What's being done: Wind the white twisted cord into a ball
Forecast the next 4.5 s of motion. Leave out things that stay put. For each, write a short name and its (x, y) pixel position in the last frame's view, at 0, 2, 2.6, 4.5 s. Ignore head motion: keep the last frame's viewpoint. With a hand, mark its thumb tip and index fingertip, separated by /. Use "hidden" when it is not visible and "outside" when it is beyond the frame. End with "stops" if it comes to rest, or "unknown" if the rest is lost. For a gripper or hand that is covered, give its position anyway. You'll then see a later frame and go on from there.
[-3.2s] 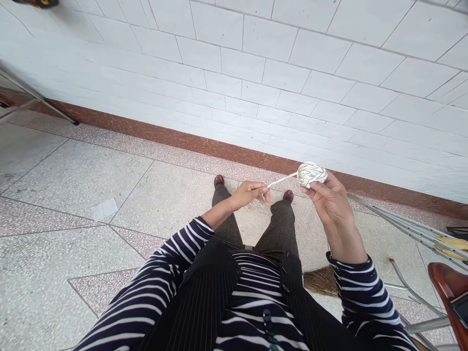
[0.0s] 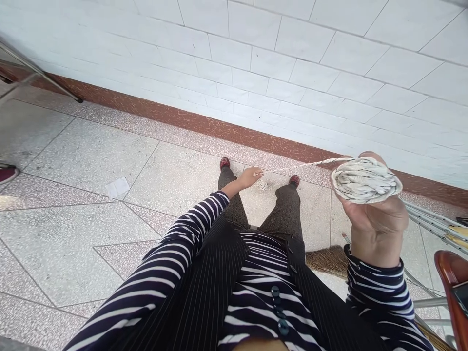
ball of white twisted cord: (365, 181) (458, 165) outside (386, 128)
left hand: (263, 175)/(264, 175) (267, 187)/(272, 188) (296, 191)/(296, 186) (258, 164)/(262, 158)
right hand: (365, 193)/(357, 161) (446, 194)/outside (466, 224)/outside (379, 140)/(395, 114)

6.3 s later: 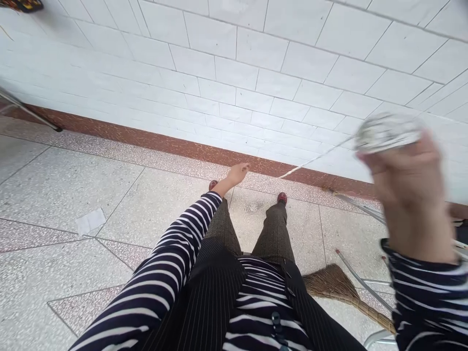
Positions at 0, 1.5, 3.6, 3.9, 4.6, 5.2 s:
ball of white twisted cord: (388, 134) (266, 214) (397, 172) (395, 175) (286, 178) (265, 208)
left hand: (248, 170)/(251, 169) (261, 198)/(257, 208) (242, 127)/(248, 135) (243, 151)/(248, 158) (277, 203)/(274, 212) (263, 196)/(265, 200)
right hand: (345, 154)/(365, 131) (267, 220)/(267, 210) unknown

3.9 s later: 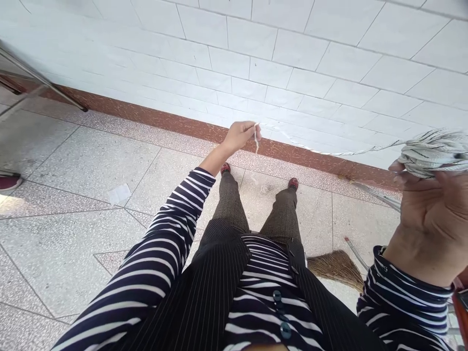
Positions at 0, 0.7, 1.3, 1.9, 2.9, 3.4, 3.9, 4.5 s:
ball of white twisted cord: (434, 156) (299, 160) (273, 190) (295, 171) (454, 114) outside outside (345, 161)
left hand: (254, 130)/(259, 138) (286, 186)/(283, 195) (273, 179)/(274, 183) (276, 182)/(274, 191) (256, 162)/(253, 168) (240, 106)/(246, 111) (263, 84)/(269, 88) (275, 178)/(281, 177)
right hand: (415, 167)/(460, 148) (293, 166)/(301, 157) (272, 200)/(276, 186) (292, 178)/(300, 167) unknown

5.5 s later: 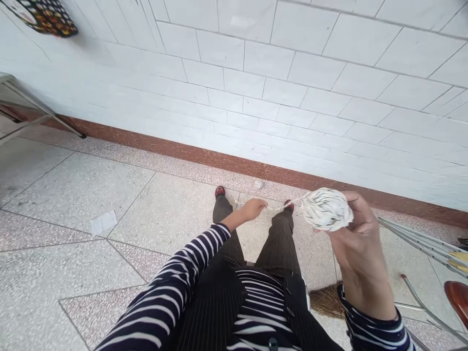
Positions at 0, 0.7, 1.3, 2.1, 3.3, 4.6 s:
ball of white twisted cord: (326, 210) (270, 234) (306, 221) (271, 227) (300, 199) (279, 212)
left hand: (263, 206)/(268, 206) (263, 231)/(268, 236) (257, 235)/(259, 241) (270, 229)/(274, 225) (268, 220)/(266, 228) (265, 216)/(264, 223)
right hand: (323, 222)/(336, 200) (269, 245)/(274, 232) (312, 235)/(316, 219) (274, 241)/(281, 226) (298, 208)/(307, 195) (277, 222)/(280, 201)

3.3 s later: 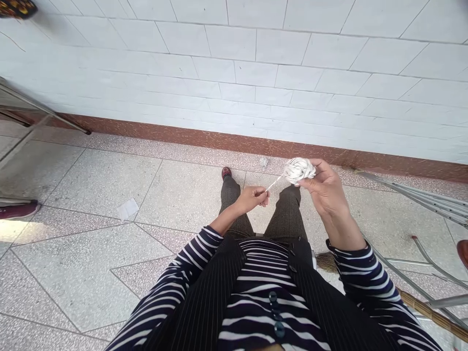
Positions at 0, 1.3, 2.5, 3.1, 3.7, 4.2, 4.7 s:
ball of white twisted cord: (299, 171) (279, 186) (303, 186) (339, 176) (440, 180) (426, 180) (418, 180)
left hand: (269, 194)/(268, 202) (266, 191)/(267, 198) (264, 188)/(263, 193) (259, 189)/(257, 194) (254, 188)/(255, 188) (241, 183)/(247, 177) (248, 175)/(253, 168)
right hand: (296, 180)/(305, 165) (276, 196)/(279, 175) (302, 198)/(297, 172) (339, 192)/(335, 161) (438, 202)/(463, 155) unknown

